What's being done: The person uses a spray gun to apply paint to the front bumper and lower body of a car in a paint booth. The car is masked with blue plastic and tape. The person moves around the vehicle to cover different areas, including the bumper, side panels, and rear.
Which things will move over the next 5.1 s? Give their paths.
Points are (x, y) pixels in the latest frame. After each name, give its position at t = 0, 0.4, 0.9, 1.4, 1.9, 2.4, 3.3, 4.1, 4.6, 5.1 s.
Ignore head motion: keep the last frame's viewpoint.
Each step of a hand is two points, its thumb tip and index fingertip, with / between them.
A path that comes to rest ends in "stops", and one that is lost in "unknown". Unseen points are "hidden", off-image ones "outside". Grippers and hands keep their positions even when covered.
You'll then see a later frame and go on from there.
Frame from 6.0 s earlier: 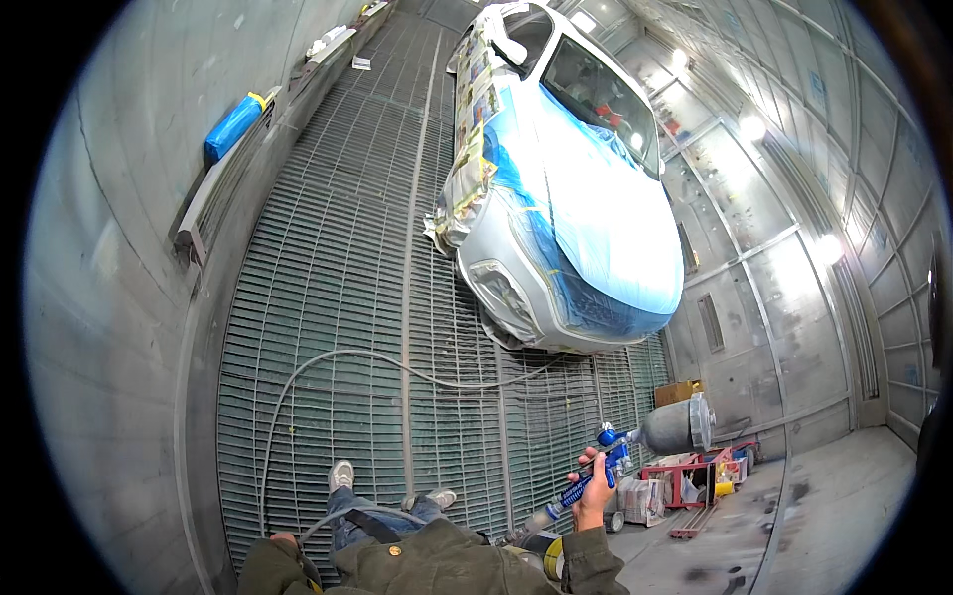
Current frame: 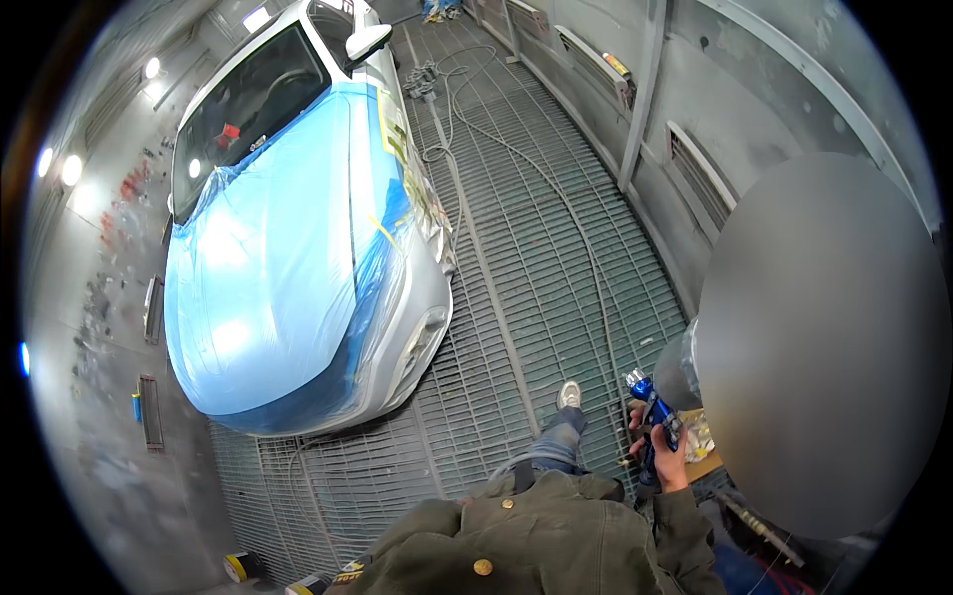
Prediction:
blue spray gun with gray cup: (660, 399) (677, 296) (631, 166) (568, 145) (529, 174) (564, 246) (538, 208) (544, 225) (538, 219) (534, 237)
gray air hose: hidden hidden (584, 408) (619, 421) (550, 385) (510, 364) (528, 365) (519, 346) (515, 394) (526, 495)
pale yellow cloth: hidden hidden hidden hidden (583, 384) (539, 356) (551, 360) (549, 349) (553, 374) (559, 404)
right hand: (653, 424)/(645, 409) (675, 319)/(664, 312) (643, 184)/(627, 191) (583, 156)/(574, 172) (534, 192)/(528, 190) (554, 258)/(546, 260) (549, 217)/(544, 225) (560, 233)/(555, 240) (553, 225)/(549, 234) (545, 238)/(540, 245)

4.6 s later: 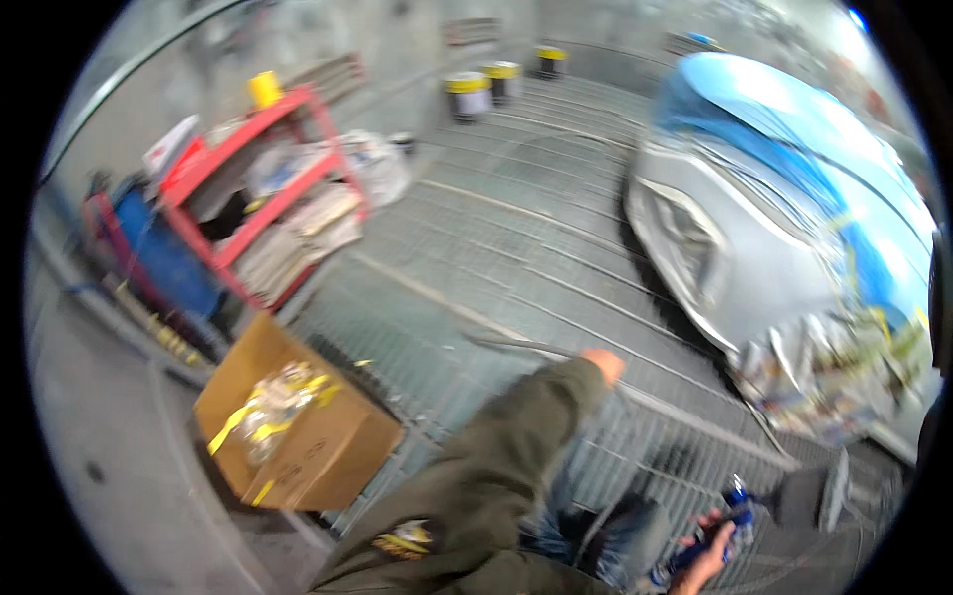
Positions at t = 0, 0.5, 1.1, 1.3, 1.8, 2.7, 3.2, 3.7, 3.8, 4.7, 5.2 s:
blue spray gun with gray cup: (756, 503) (742, 473) hidden hidden hidden (848, 518) (785, 534) (762, 518) (757, 517) (749, 504) (746, 501)
gray air hose: (543, 350) (433, 247) (433, 247) (433, 247) (433, 247) (560, 501) (526, 400) (522, 393) (524, 389) (543, 388) (553, 394)
pale yellow cloth: (527, 356) (482, 299) (422, 318) (404, 263) (238, 86) hidden hidden hidden hidden hidden hidden
left hand: (606, 378)/(606, 374) (459, 279)/(473, 276) (432, 294)/(425, 288) (404, 241)/(404, 235) (255, 120)/(256, 126) (554, 485)/(558, 478) (551, 380)/(544, 365) (558, 365)/(550, 357) stops
right hand: (731, 525)/(718, 514) (729, 492)/(719, 481) (697, 424)/(702, 421) (679, 387)/(687, 385) (652, 364)/(661, 361) (808, 528)/(825, 499) (755, 547)/(767, 520) (739, 530)/(739, 510) (735, 529)/(731, 509) (728, 518)/(712, 499) (722, 512)/(710, 495)

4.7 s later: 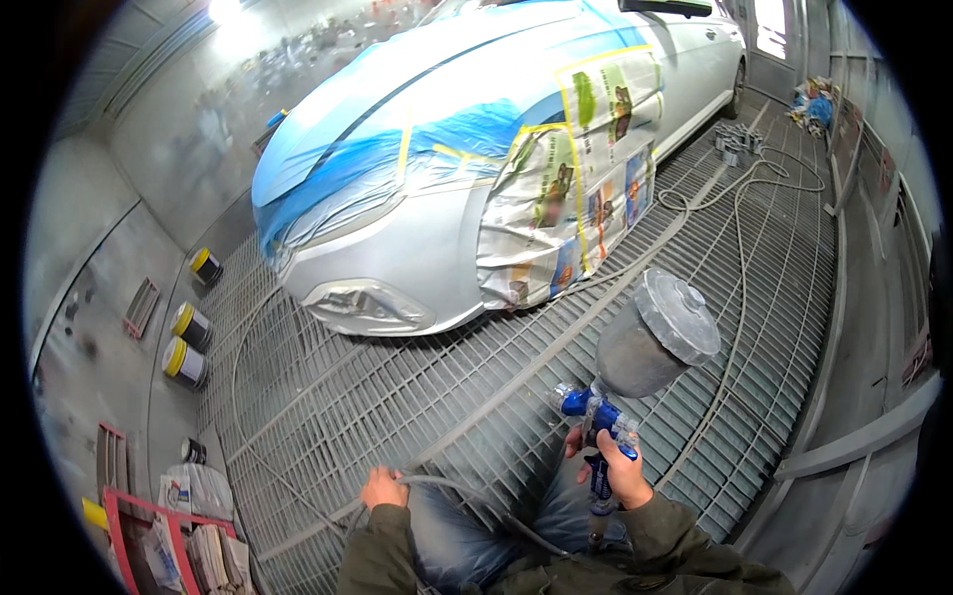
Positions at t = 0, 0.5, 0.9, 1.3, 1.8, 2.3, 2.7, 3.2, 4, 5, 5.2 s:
blue spray gun with gray cup: (608, 396) (599, 401) (613, 393) (593, 397) (522, 368) (567, 394) (585, 396) (587, 392) (599, 391) (601, 390) (608, 390)
gray air hose: (439, 482) (447, 477) (456, 472) (451, 471) (446, 466) (454, 471) stops
left hand: (397, 476)/(389, 478) (402, 471)/(395, 477) (409, 474)/(405, 474) (404, 468)/(399, 468) (404, 472)/(391, 470) (412, 459)/(403, 466) (412, 464)/(405, 469) (412, 472)/(409, 471) stops
right hand: (601, 431)/(577, 431) (589, 436)/(569, 434) (597, 437)/(589, 426) (565, 443)/(560, 433) (519, 418)/(533, 378) (556, 428)/(545, 421) (570, 433)/(560, 426) (569, 440)/(563, 426) (583, 435)/(577, 422) stops

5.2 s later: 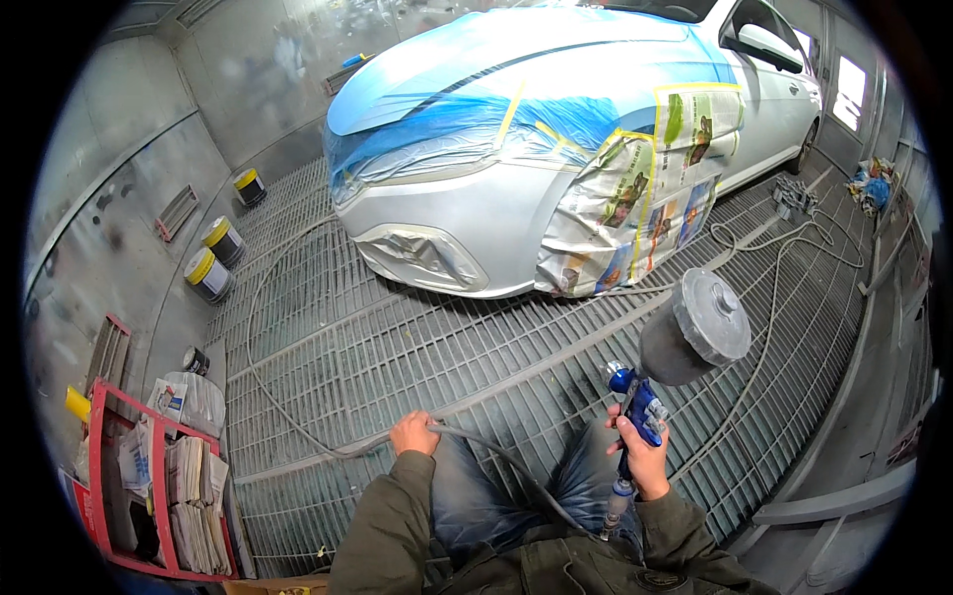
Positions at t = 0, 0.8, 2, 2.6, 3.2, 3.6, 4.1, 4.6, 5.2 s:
blue spray gun with gray cup: (649, 384) (645, 384) (640, 385) (648, 382) (657, 377) (654, 376) (657, 380) (654, 382) (693, 427)
right hand: (621, 420)/(619, 406) (618, 420)/(615, 407) (615, 419)/(612, 407) (622, 418)/(621, 404) (632, 414)/(633, 400) (630, 415)/(629, 401) (630, 417)/(628, 404) (626, 418)/(622, 405) (661, 456)/(663, 430)

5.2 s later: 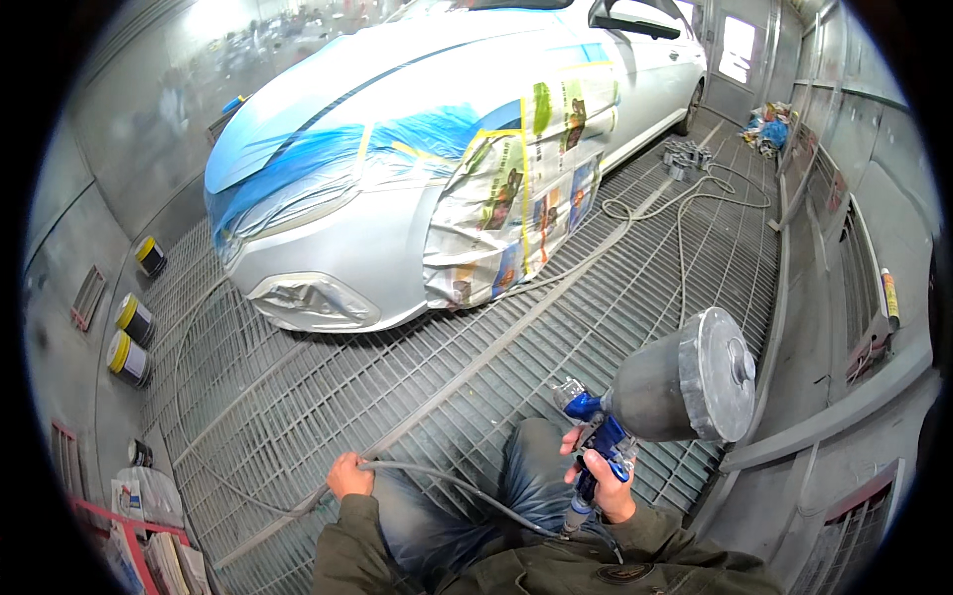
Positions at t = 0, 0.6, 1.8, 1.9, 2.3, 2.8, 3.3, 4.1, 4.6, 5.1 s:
blue spray gun with gray cup: (614, 416) (616, 396) (573, 364) (574, 364) (635, 359) (616, 378) (588, 402) (592, 404) (605, 387) hidden
gray air hose: (410, 467) (441, 485) (335, 479) (335, 479) (388, 481) (402, 473) (390, 467) (398, 459) (329, 476) (329, 476)
left hand: (363, 463)/(359, 466) (438, 493)/(432, 469) (556, 485)/(554, 463) (543, 488)/(540, 461) (390, 486)/(372, 460) (381, 469)/(361, 459) (368, 463)/(351, 460) (369, 463)/(352, 457) outside unknown
right hand: (587, 453)/(582, 427) (589, 444)/(574, 419) (581, 408)/(552, 399) (581, 407)/(552, 401) (617, 405)/(599, 397) (592, 420)/(584, 409) (563, 438)/(554, 426) (568, 437)/(557, 425) (574, 435)/(567, 419) unknown

